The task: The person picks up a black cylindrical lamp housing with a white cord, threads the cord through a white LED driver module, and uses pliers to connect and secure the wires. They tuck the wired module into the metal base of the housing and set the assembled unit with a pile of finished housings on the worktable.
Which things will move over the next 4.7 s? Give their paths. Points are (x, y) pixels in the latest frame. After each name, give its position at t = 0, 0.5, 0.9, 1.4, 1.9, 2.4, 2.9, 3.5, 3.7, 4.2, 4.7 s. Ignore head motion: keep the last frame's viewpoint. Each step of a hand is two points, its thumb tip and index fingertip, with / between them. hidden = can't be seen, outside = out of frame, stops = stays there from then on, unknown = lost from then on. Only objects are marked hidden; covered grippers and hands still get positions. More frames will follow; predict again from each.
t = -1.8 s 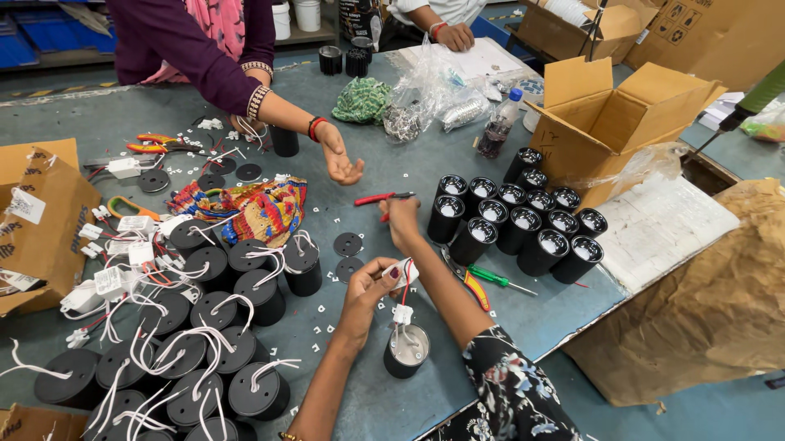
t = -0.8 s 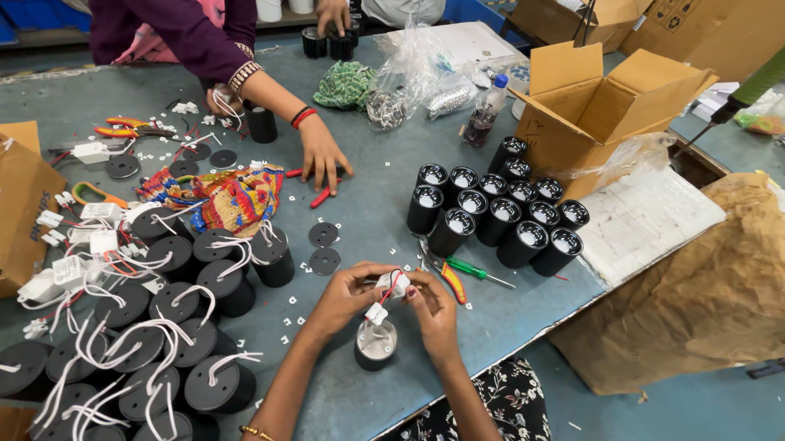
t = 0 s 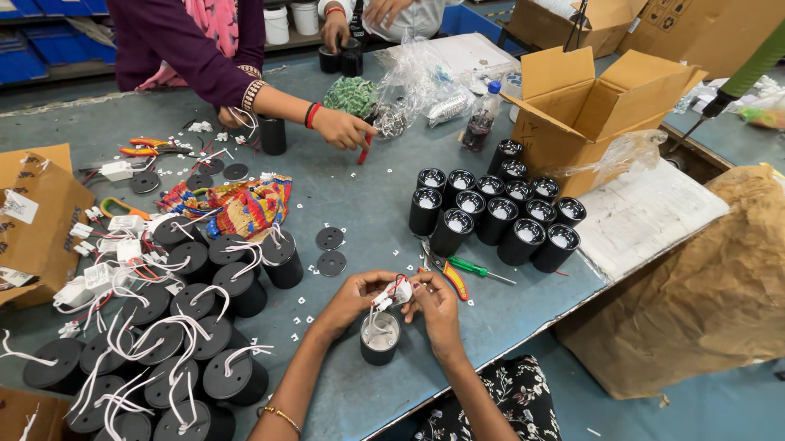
white LED driver module with wires: (400, 292) (399, 294) (401, 293) (397, 286) (400, 280) (415, 278) (436, 287) (433, 293) (434, 295) (436, 297) (439, 307)
left hand: (390, 296)/(401, 280) (391, 298)/(402, 281) (392, 300)/(403, 282) (390, 292)/(398, 273) (389, 287)/(395, 269) (392, 293)/(404, 283) (384, 336)/(389, 316) (369, 332)/(369, 321) (368, 331)/(372, 318) (379, 337)/(381, 320) (376, 326)/(384, 312)
right hand: (416, 284)/(410, 284) (417, 289)/(411, 286) (419, 290)/(413, 287) (412, 298)/(408, 281) (396, 302)/(410, 276) (421, 299)/(426, 276) (445, 308)/(450, 283) (442, 317)/(449, 290) (443, 319)/(451, 292) (445, 320)/(451, 294) (451, 332)/(452, 303)

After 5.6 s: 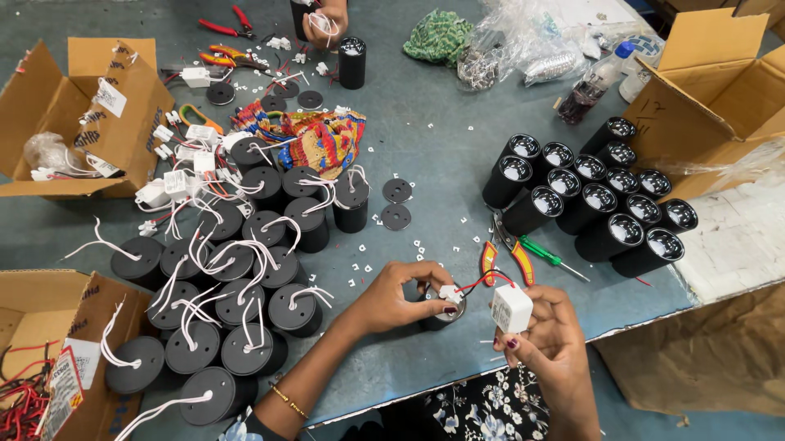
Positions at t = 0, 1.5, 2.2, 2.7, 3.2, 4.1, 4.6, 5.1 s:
white LED driver module with wires: (512, 309) (494, 306) (494, 300) (502, 294) (502, 291) (460, 306) (448, 304) (442, 300)
left hand: (450, 309)/(448, 292) (437, 303)/(436, 289) (437, 297)/(433, 280) (435, 286)/(429, 275) (436, 282)/(426, 273) (437, 286)/(424, 278) (438, 285)/(423, 277) (437, 281)/(424, 269)
right hand: (509, 337)/(524, 292) (490, 334)/(506, 291) (494, 327)/(505, 291) (514, 315)/(512, 281) (514, 313)/(520, 275) (467, 332)/(466, 298) (456, 331)/(454, 305) (451, 323)/(446, 300)

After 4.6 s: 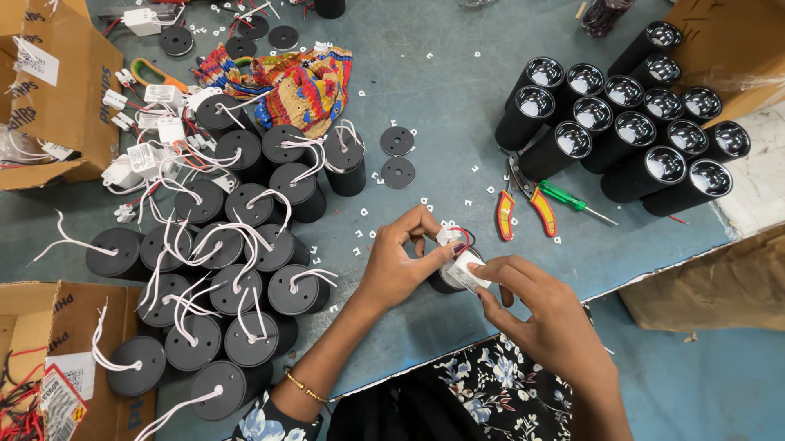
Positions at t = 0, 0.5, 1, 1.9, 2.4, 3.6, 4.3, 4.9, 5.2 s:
white LED driver module with wires: (469, 271) (461, 266) (461, 263) (457, 267) (458, 269) (452, 270) (454, 269) (459, 276) (455, 270)
left hand: (455, 250)/(438, 242) (454, 246)/(439, 233) (453, 247)/(437, 238) (458, 303)/(468, 242) (456, 302)/(466, 250) (455, 302)/(469, 250) (459, 304)/(472, 252) (453, 271)/(479, 256) (448, 295)/(479, 254)
right hand: (479, 300)/(475, 272) (473, 291)/(466, 266) (473, 288)/(466, 265) (465, 292)/(465, 264) (461, 286)/(465, 256) (464, 307)/(461, 266) (493, 307)/(470, 286) (452, 322)/(464, 264) (447, 301)/(458, 259)

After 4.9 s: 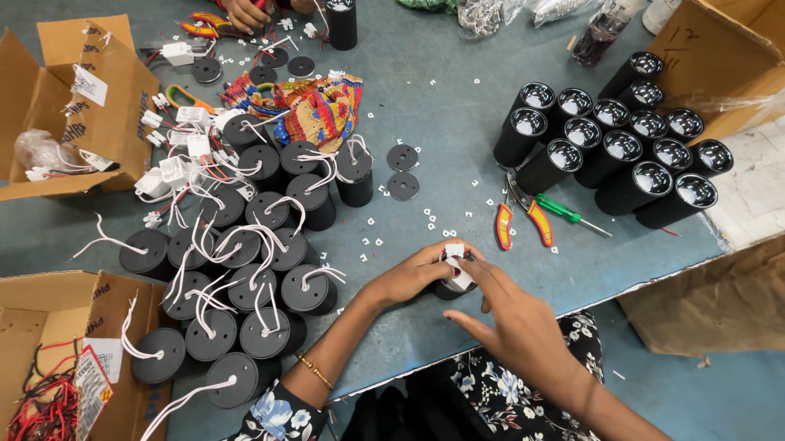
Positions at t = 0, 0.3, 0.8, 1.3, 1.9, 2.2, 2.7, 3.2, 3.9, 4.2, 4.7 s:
left hand: (453, 273)/(478, 260) (448, 294)/(478, 257) (452, 303)/(479, 263) (457, 276)/(473, 258) (459, 282)/(475, 266) (455, 260)/(475, 265) (453, 260)/(472, 264) (442, 266)/(467, 256) (453, 272)/(468, 263) (458, 272)/(468, 263) (444, 271)/(464, 247)
right hand: (452, 319)/(463, 264) (448, 301)/(458, 262) (456, 301)/(452, 267) (467, 268)/(458, 241) (473, 271)/(485, 256) (471, 274)/(477, 260) (467, 273)/(475, 260) (462, 272)/(466, 255) (462, 272)/(465, 261) (467, 273)/(469, 260) (470, 271)/(477, 259)

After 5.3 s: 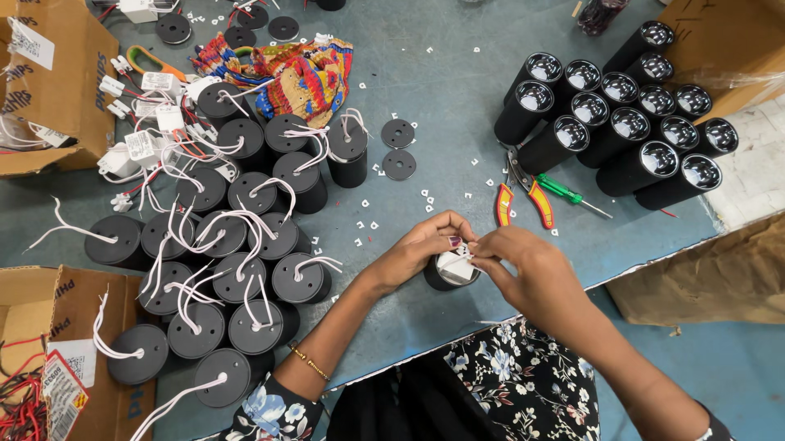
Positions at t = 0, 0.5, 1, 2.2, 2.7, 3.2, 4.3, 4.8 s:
left hand: (453, 242)/(471, 236) (459, 243)/(472, 240) (459, 243)/(465, 220) (460, 251)/(473, 229) (452, 261)/(468, 233) (443, 259)/(462, 234) (440, 254)/(455, 239) (437, 251)/(453, 232)
right hand: (475, 264)/(478, 252) (475, 266)/(477, 256) (477, 265)/(482, 252) (477, 278)/(477, 261) (478, 288)/(481, 272) (476, 292)/(478, 272) (470, 287)/(471, 274) (470, 289)/(470, 272)

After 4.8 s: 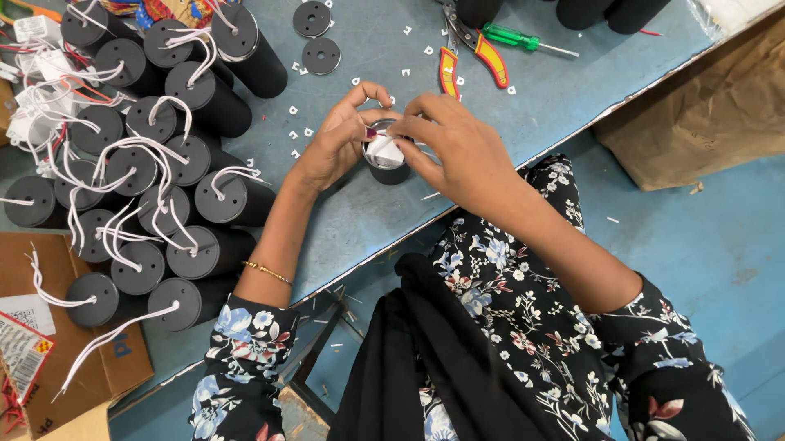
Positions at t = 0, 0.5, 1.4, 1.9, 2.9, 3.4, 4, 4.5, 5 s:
white LED driver module with wires: (386, 151) (383, 149) (384, 148) (402, 144) (406, 143) (403, 143) (402, 142) stops
black cylindrical lamp housing: (388, 158) (384, 159) (388, 158) (400, 148) stops
left hand: (366, 124)/(382, 100) (373, 124)/(380, 101) (371, 125)/(383, 117) (387, 150)/(403, 110) (389, 141)/(397, 84) (379, 128)/(398, 87) (382, 126)/(400, 95) (382, 123)/(395, 104) (377, 126)/(394, 109)
right hand: (401, 151)/(397, 132) (401, 150)/(392, 131) (407, 142)/(397, 125) (435, 111)/(413, 117) (412, 128)/(413, 114) (415, 132)/(411, 117) (418, 138)/(395, 120) (413, 141)/(391, 123) (410, 141)/(393, 125)

